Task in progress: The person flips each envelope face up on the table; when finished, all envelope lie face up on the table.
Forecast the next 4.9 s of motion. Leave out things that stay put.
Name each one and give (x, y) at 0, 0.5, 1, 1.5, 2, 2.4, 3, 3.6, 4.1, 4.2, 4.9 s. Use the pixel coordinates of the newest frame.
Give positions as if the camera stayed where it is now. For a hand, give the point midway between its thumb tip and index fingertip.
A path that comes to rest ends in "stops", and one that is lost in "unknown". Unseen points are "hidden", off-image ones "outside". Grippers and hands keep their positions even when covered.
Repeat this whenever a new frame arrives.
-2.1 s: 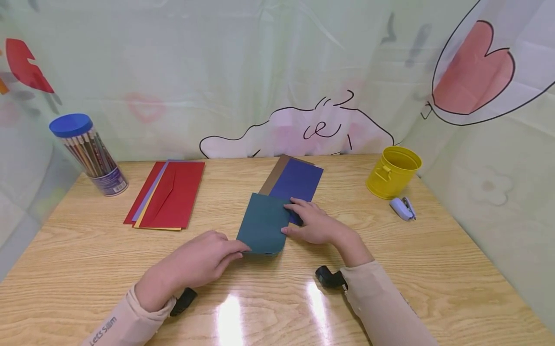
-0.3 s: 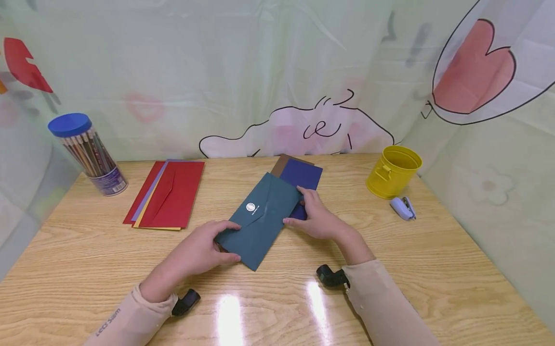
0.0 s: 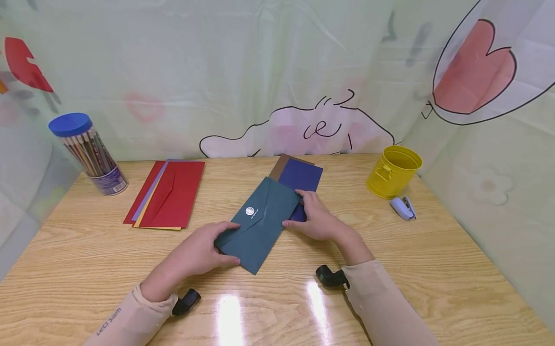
dark green envelope: (258, 224) (257, 232) (253, 228) (214, 200) (181, 191) stops
dark blue envelope: (294, 190) (294, 190) (294, 190) (294, 190) (294, 190) (294, 190) (290, 196) (284, 203) (272, 212) (267, 215) (255, 224)
brown envelope: (281, 177) (281, 177) (281, 177) (281, 177) (281, 177) (281, 177) (276, 186) (273, 192) (261, 198) (256, 201) (248, 208)
left hand: (253, 243) (254, 251) (249, 243) (215, 216) (183, 207) (177, 214) (198, 208) (219, 218) (227, 222) (230, 225) (238, 236)

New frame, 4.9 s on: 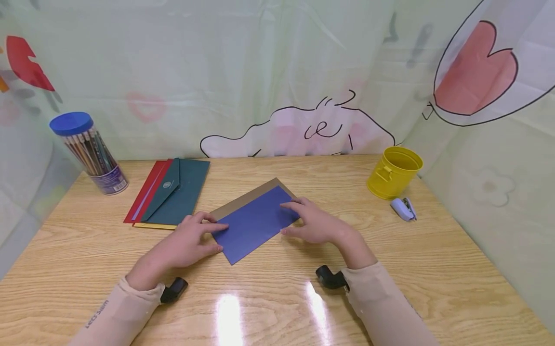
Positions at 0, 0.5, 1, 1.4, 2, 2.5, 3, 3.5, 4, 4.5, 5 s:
dark blue envelope: (256, 224) (256, 224) (254, 229) (257, 237) (258, 236) (261, 230) (259, 204) (258, 205) (256, 223) (258, 232) (259, 235)
brown envelope: (249, 208) (262, 215) stops
left hand: (239, 236) (240, 239) (240, 241) (244, 253) (245, 251) (244, 245) (234, 223) (229, 202) (233, 221) (234, 234) (237, 239)
right hand: (294, 219) (300, 213) (302, 212) (303, 215) (303, 215) (303, 212) (302, 200) (308, 193) (302, 211) (301, 223) (301, 223)

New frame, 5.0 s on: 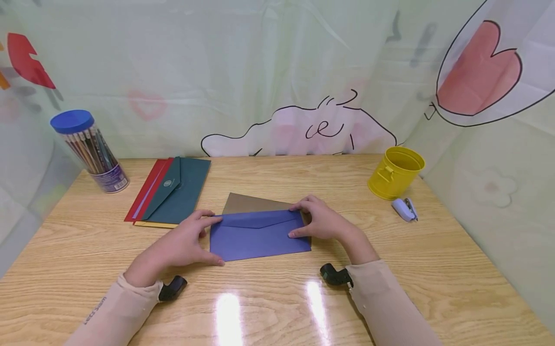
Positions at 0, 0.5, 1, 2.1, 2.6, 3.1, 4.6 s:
dark blue envelope: (260, 235) (260, 235) (260, 236) (261, 239) (248, 220) (199, 177) (175, 191)
left hand: (237, 238) (238, 241) (240, 240) (239, 232) (226, 214) (188, 189) (217, 220)
right hand: (302, 223) (302, 222) (302, 218) (303, 218) (307, 212) (303, 222) (304, 223)

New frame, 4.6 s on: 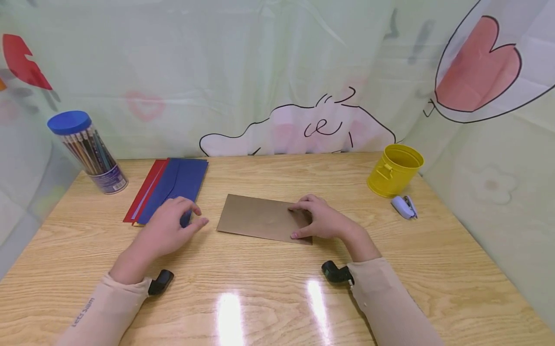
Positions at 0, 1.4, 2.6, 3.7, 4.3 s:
brown envelope: (265, 219) (263, 229) (260, 230) (259, 226) (249, 219)
left hand: (216, 220) (240, 246) (240, 244) (240, 238) (230, 211)
right hand: (303, 222) (301, 224) (300, 225) (301, 226) (306, 203)

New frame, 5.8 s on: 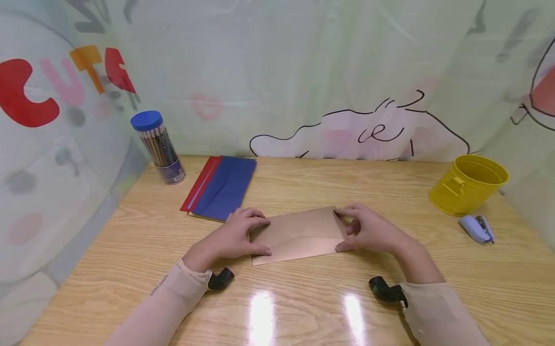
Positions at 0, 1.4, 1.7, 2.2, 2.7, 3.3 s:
brown envelope: (297, 235) (296, 238) (296, 239) (293, 244) (281, 218) (223, 191)
left hand: (284, 237) (285, 237) (285, 238) (290, 247) (279, 223) (223, 182)

